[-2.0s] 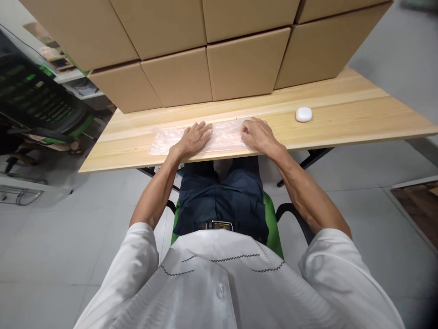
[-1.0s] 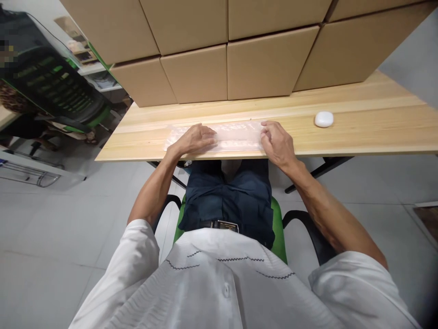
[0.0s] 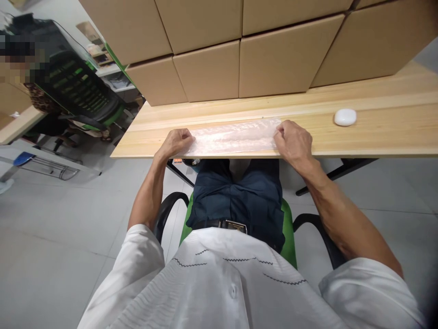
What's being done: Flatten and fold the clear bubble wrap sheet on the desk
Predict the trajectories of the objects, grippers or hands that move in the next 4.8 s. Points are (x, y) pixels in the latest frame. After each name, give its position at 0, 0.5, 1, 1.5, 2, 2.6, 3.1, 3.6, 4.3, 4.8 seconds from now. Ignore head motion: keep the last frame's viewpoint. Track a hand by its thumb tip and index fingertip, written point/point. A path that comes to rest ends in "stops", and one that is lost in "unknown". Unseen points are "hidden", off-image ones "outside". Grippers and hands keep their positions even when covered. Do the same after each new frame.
clear bubble wrap sheet: (233, 138) (230, 139) (230, 139) (228, 138) (226, 138) (224, 138) (225, 138) (224, 138) (226, 138) (229, 138)
left hand: (192, 140)/(190, 143) (191, 137)/(188, 140) (187, 140)/(184, 142) (234, 156)/(230, 134) (236, 161)/(233, 137) (233, 159)/(231, 136) (232, 153)/(231, 134) (222, 135)/(221, 124) (221, 137)/(216, 124) (207, 136)/(199, 128)
right hand: (275, 129)/(273, 130) (273, 127)/(272, 129) (272, 126)/(271, 129) (279, 124)/(272, 128) (284, 122)/(281, 125) (231, 144)/(234, 130) (241, 142)/(242, 128) (228, 137)/(228, 124) (242, 132)/(252, 120) (254, 131)/(264, 119)

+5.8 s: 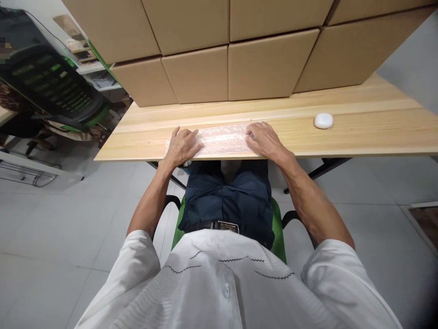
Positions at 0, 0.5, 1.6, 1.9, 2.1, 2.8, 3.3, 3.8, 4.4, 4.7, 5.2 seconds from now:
left hand: (200, 143)/(199, 132) (199, 145)/(198, 143) (202, 150)/(198, 155) (202, 148)/(200, 150) (202, 147)/(200, 141) (193, 140)/(192, 127) (194, 139)/(195, 136) (208, 141)/(207, 132) (199, 140)/(201, 142) (198, 141)/(198, 142) (190, 146)/(197, 137)
right hand: (249, 137)/(244, 135) (248, 140)/(242, 142) (245, 133)/(244, 134) (243, 120)/(240, 122) (241, 114)/(238, 117) (247, 134)/(243, 137) (252, 135)/(245, 132) (252, 137)/(248, 140) (254, 145)/(249, 146) (251, 147)/(248, 145) (253, 144)/(249, 143)

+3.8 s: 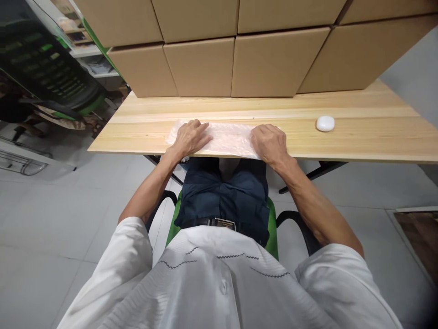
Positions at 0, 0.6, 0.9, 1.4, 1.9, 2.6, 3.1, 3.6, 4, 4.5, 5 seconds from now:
left hand: (209, 137)/(207, 128) (199, 135)/(201, 138) (198, 137)/(198, 138) (190, 141)/(197, 132) (189, 141)/(195, 131) (188, 137)/(191, 128) (217, 132)/(216, 122) stops
right hand: (253, 135)/(248, 139) (255, 144)/(249, 145) (251, 146)/(248, 144) (254, 142)/(250, 142) (230, 140)/(228, 131) (217, 148)/(218, 131) (218, 146)/(216, 133) (230, 147)/(231, 134) (241, 150)/(248, 133) (244, 141)/(253, 125) (220, 142)/(231, 128)

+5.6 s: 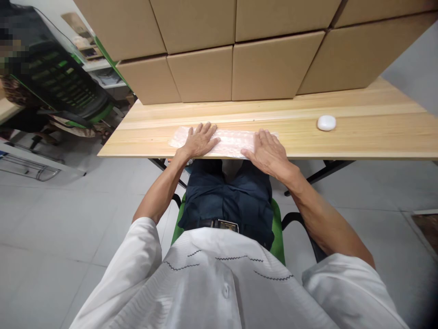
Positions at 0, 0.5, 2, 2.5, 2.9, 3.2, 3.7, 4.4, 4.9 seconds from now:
left hand: (217, 139)/(215, 126) (247, 143)/(249, 132) (244, 148)/(238, 133) (230, 144)/(222, 131) (220, 140)/(210, 130) (215, 139)/(205, 129) (211, 137)/(198, 129) (206, 135)/(192, 129) (206, 133)/(190, 129)
right hand: (242, 150)/(254, 132) (243, 154)/(255, 134) (246, 161)/(247, 134) (246, 161)/(247, 134) (244, 162)/(246, 134) (248, 161)/(247, 134) stops

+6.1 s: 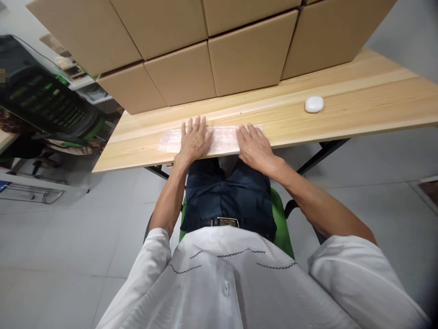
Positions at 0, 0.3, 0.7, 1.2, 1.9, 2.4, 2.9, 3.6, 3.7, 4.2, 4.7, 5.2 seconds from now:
left hand: (210, 132)/(203, 119) (218, 137)/(217, 125) (218, 137)/(216, 125) (218, 137)/(215, 125) (215, 141)/(213, 126) (217, 136)/(213, 124) (218, 136)/(215, 124) (217, 136)/(214, 125) (216, 135)/(214, 125) (240, 141)/(239, 127) unknown
right hand: (241, 155)/(236, 129) (240, 156)/(234, 129) (246, 153)/(243, 128) (246, 153)/(251, 127) (199, 137)/(209, 124) (210, 139)/(219, 125) (227, 138)/(233, 126) (249, 134)/(246, 125) (259, 129)/(251, 122) (265, 142)/(252, 138) (262, 135)/(251, 131) (253, 135)/(248, 134)

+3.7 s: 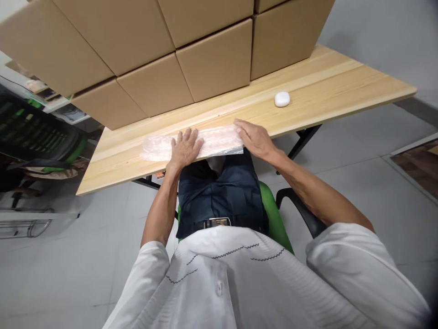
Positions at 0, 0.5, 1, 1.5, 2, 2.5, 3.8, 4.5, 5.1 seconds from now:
left hand: (200, 140)/(197, 131) (222, 143)/(220, 130) unknown
right hand: (237, 129)/(230, 124) (245, 140)/(234, 139) (241, 135)/(231, 132) (234, 136)/(230, 135) (235, 133)/(229, 133) (235, 130)/(232, 131) (239, 133)/(234, 127) (238, 138)/(231, 140) (240, 133)/(233, 136)

